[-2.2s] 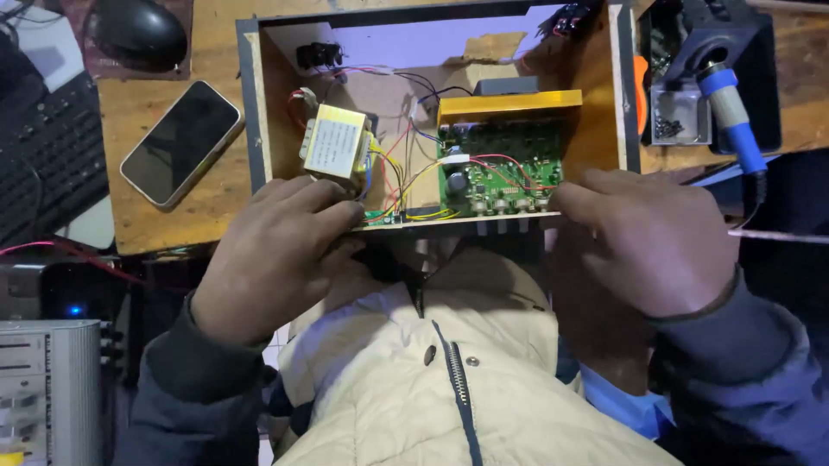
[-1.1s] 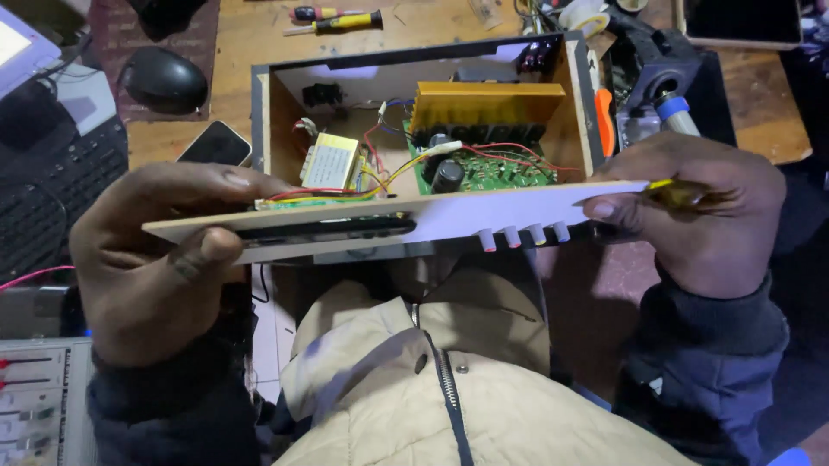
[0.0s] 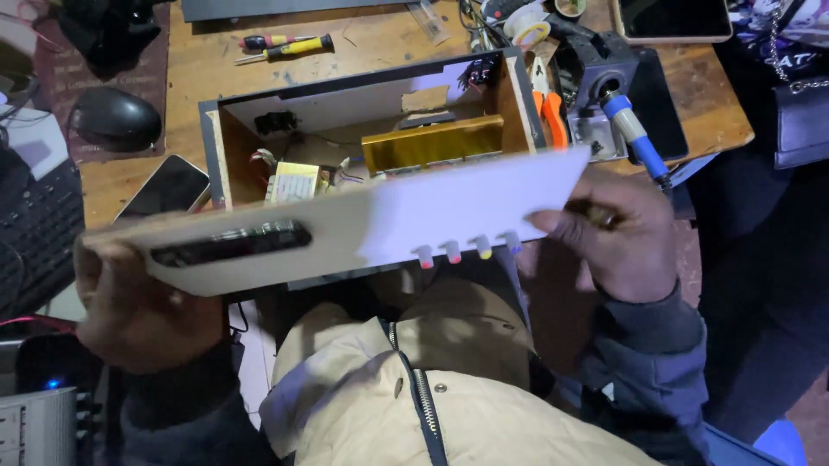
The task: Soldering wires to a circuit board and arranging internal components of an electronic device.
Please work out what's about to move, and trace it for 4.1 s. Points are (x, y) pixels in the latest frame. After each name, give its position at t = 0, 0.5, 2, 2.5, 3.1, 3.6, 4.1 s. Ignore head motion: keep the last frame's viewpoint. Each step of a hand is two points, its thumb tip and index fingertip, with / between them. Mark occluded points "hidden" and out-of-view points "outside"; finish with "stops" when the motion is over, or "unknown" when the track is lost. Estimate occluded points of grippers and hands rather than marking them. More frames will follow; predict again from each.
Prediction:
white front panel with attached green circuit board: (363, 225) (350, 111) (386, 130) (391, 134) stops
screwdriver with translucent yellow handle: (600, 215) (550, 110) (603, 131) (644, 161) hidden hidden hidden
left hand: (146, 246)/(161, 230) (216, 133)/(193, 50) (349, 134)/(332, 120) (283, 217)/(278, 189) (249, 231)/(264, 211) (248, 242)/(266, 214) (247, 233)/(270, 217)
right hand: (536, 219)/(527, 195) (516, 102)/(507, 65) (559, 101)/(541, 72) (603, 143)/(601, 125) (526, 171)/(519, 127) (667, 133)/(684, 108) (661, 145)/(651, 135)

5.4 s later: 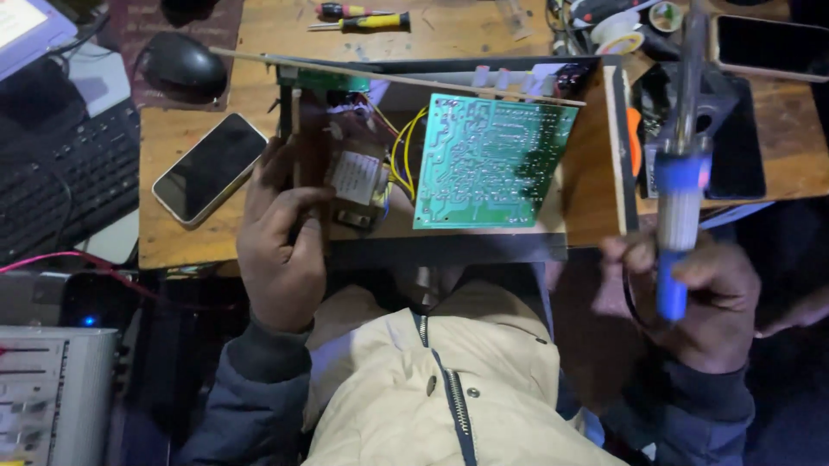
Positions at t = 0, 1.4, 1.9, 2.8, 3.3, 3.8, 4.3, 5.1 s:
blue and grey soldering iron: (681, 181) (532, 177) (528, 172) (521, 171) (553, 169) (534, 173) (524, 172) (522, 172)
left hand: (310, 208)/(330, 197) (436, 53)/(444, 54) (439, 55)/(444, 49) (450, 64)/(447, 50) (440, 57)/(445, 50) (432, 56)/(442, 57) (439, 59)/(445, 50) (444, 62)/(445, 49)
right hand: (657, 308)/(675, 279) (561, 223)/(578, 182) (563, 224)/(577, 183) (554, 223)/(569, 183) (583, 221)/(606, 179) (567, 224)/(586, 182) (560, 222)/(574, 182) (558, 222)/(571, 183)

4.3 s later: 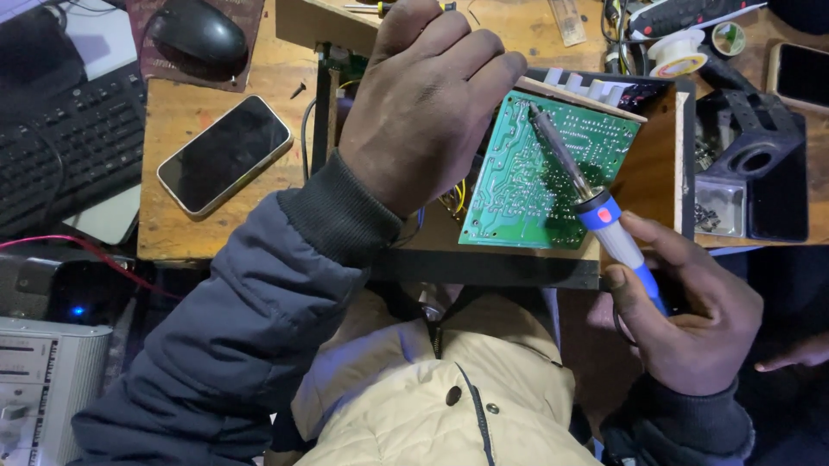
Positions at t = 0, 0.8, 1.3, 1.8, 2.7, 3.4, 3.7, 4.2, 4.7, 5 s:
blue and grey soldering iron: (598, 212) (597, 213) (602, 212) (597, 210) (609, 208) (612, 220) (606, 220) (607, 219) (592, 227) (589, 227)
left hand: (509, 70)/(518, 60) (512, 73)/(518, 60) (509, 66)/(518, 64) (505, 69)/(518, 62) (507, 68)/(521, 61) (502, 67)/(521, 67) (492, 72)/(521, 66) (502, 72)/(520, 62) stops
right hand: (613, 261)/(633, 219) (611, 261)/(630, 220) (611, 261)/(628, 216) (612, 259)/(634, 219) (620, 260)/(641, 217) (628, 272)/(650, 228) (618, 276)/(638, 228) (620, 273)/(636, 226) (616, 278)/(625, 232) (607, 278)/(624, 231)

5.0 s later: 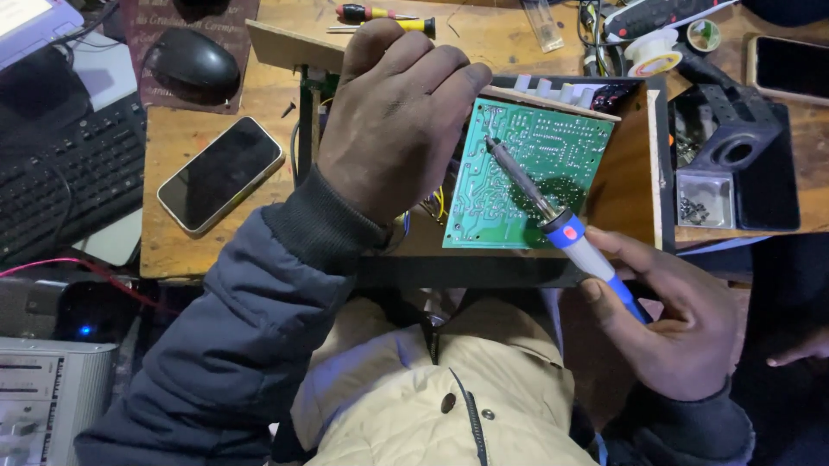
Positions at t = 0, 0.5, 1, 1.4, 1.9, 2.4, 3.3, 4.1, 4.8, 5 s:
blue and grey soldering iron: (565, 230) (563, 232) (570, 241) (565, 242) (566, 241) (564, 241) (562, 256) (565, 257) (593, 259) (594, 259)
right hand: (585, 279)/(599, 232) (585, 281)/(596, 234) (594, 291)/(605, 247) (589, 289)/(598, 245) (588, 290)/(600, 244) (588, 288)/(599, 247) (588, 307)/(592, 260) (590, 305)/(596, 258) (614, 312)/(631, 260) (614, 311)/(632, 264)

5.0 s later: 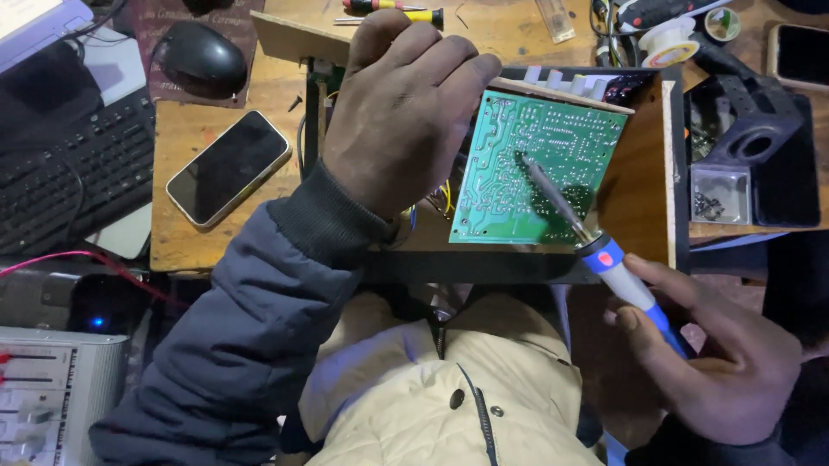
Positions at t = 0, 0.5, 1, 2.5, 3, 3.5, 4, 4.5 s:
blue and grey soldering iron: (602, 255) (614, 231) (620, 218) (606, 212) (605, 211) (606, 213) (609, 215) (613, 228)
left hand: (472, 75)/(490, 66) (482, 79)/(491, 68) (471, 78)/(491, 71) (473, 82)/(491, 60) (474, 85)/(492, 60) (477, 85)/(493, 59) (478, 78)/(496, 68) (491, 86)/(492, 78)
right hand: (623, 308)/(642, 260) (626, 284)/(650, 240) (630, 270)/(653, 228) (621, 268)/(642, 223) (616, 264)/(640, 222) (621, 269)/(641, 224) (620, 274)/(645, 229) (632, 285)/(648, 241)

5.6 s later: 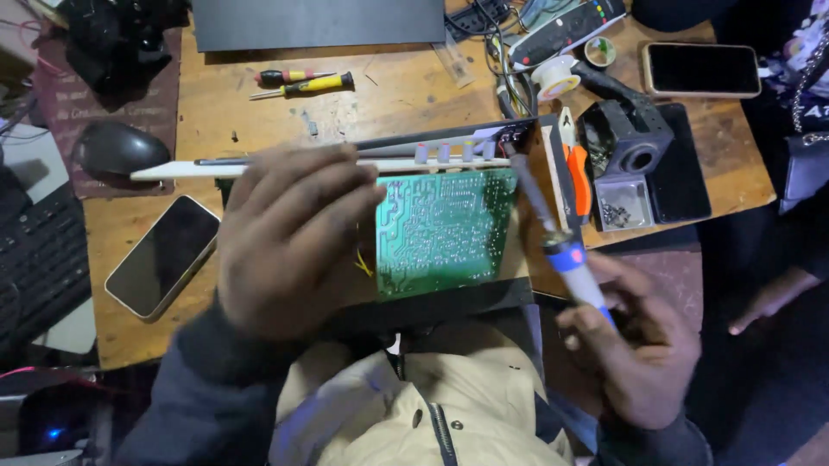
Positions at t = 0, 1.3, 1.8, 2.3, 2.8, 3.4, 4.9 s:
blue and grey soldering iron: (567, 256) (571, 266) (584, 251) (590, 260) (585, 259) (577, 266) (567, 269)
left hand: (379, 214)/(380, 192) (408, 281)/(400, 236) (410, 286)/(400, 241) stops
right hand: (579, 308)/(594, 256) (599, 321)/(603, 290) (625, 297)/(622, 264) (634, 304)/(630, 274) (628, 303)/(624, 273) (608, 316)/(609, 285) (602, 318)/(599, 291)

